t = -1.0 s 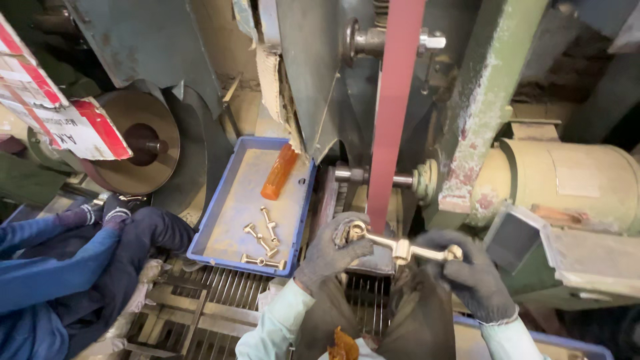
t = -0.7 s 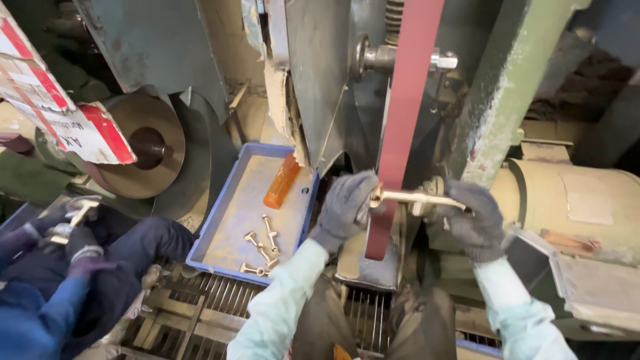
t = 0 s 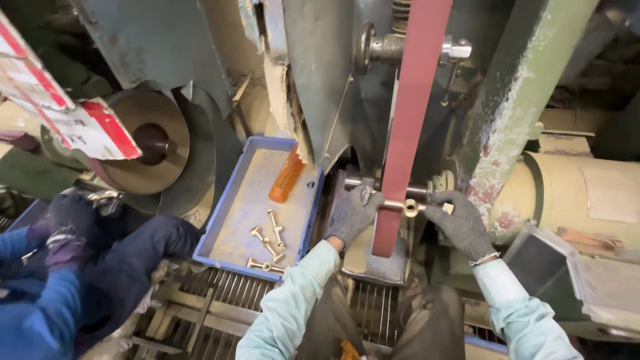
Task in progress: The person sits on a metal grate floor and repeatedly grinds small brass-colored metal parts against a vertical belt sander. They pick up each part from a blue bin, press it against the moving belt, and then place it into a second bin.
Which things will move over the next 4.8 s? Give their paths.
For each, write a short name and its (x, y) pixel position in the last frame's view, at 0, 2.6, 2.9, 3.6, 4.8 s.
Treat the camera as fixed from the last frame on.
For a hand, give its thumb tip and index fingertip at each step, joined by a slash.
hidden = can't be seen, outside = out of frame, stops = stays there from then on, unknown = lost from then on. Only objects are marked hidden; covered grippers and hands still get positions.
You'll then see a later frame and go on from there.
brass T-ended pipe fitting: (409, 207) hidden (266, 275) stops
brass T-ended pipe fitting: hidden hidden outside (411, 341) (394, 276)
right hand: (428, 210)/(436, 201) outside outside outside/(421, 328) (411, 275)/(414, 276)

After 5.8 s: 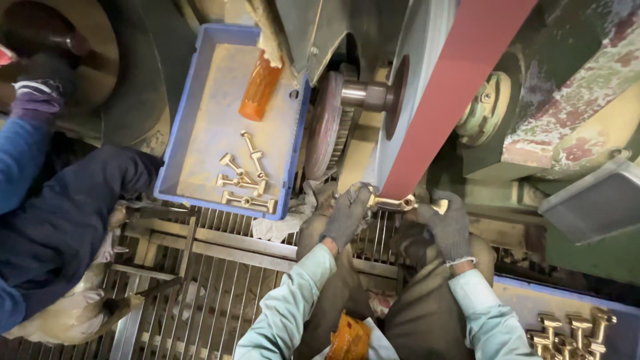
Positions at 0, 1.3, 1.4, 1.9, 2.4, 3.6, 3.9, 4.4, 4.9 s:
brass T-ended pipe fitting: (406, 203) (369, 207) (366, 206) (374, 208) (370, 202) (413, 221) (408, 216) (383, 215) (410, 213)
left hand: (366, 191)/(373, 193) (342, 196)/(342, 198) (340, 195)/(342, 197) (344, 200)/(343, 194) (345, 190)/(345, 188) (372, 212)/(375, 201) (370, 204)/(378, 203) (371, 198)/(375, 213) (371, 202)/(375, 197)
right hand: (421, 209)/(436, 198) (391, 213)/(392, 207) (390, 210)/(390, 206) (399, 220)/(408, 200) (392, 213)/(397, 202) (428, 229)/(447, 209) (425, 221)/(435, 210) (425, 207)/(427, 214) (424, 217)/(444, 203)

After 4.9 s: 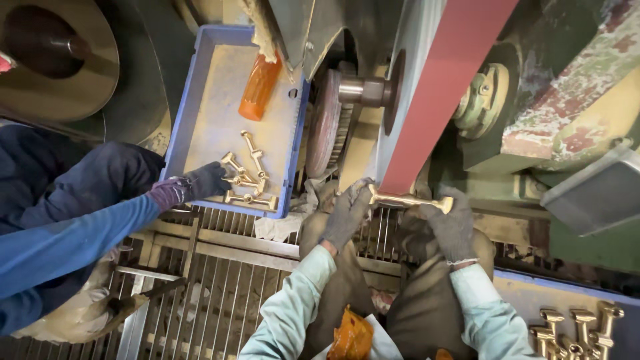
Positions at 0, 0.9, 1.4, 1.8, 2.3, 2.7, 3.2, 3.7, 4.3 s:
brass T-ended pipe fitting: (409, 200) (383, 210) (371, 199) (367, 198) (372, 200) (372, 197) (387, 283) (412, 206) (386, 205)
left hand: (368, 189)/(373, 184) (350, 210)/(342, 188) (343, 187)/(346, 187) (339, 183)/(343, 187) (342, 186)/(342, 179) (343, 190)/(346, 189) (360, 256)/(364, 239) (368, 199)/(372, 189) (367, 193)/(373, 197)
right hand: (423, 204)/(444, 189) (408, 220)/(432, 188) (392, 205)/(393, 197) (389, 203)/(391, 202) (395, 208)/(409, 185) (402, 211)/(407, 198) (405, 297)/(393, 286) (431, 217)/(449, 194) (425, 202)/(426, 201)

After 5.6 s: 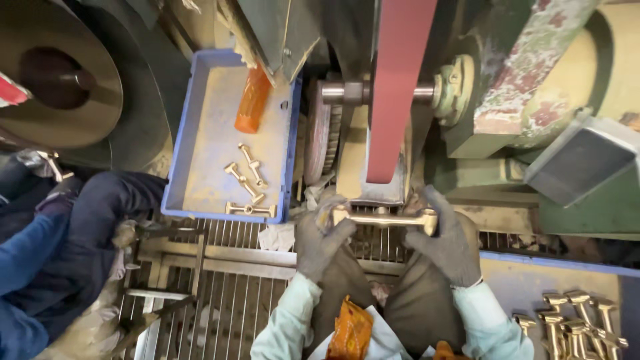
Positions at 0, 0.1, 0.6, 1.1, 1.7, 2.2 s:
brass T-ended pipe fitting: (382, 218) (375, 214) (356, 185) (363, 205) outside outside
left hand: (350, 219)/(346, 198) (346, 218)/(339, 198) (326, 179)/(326, 176) (330, 193)/(334, 188) (408, 251)/(409, 233) (384, 247)/(377, 227)
right hand: (410, 230)/(427, 193) (405, 228)/(425, 190) (381, 193)/(389, 173) (396, 220)/(400, 202) outside outside

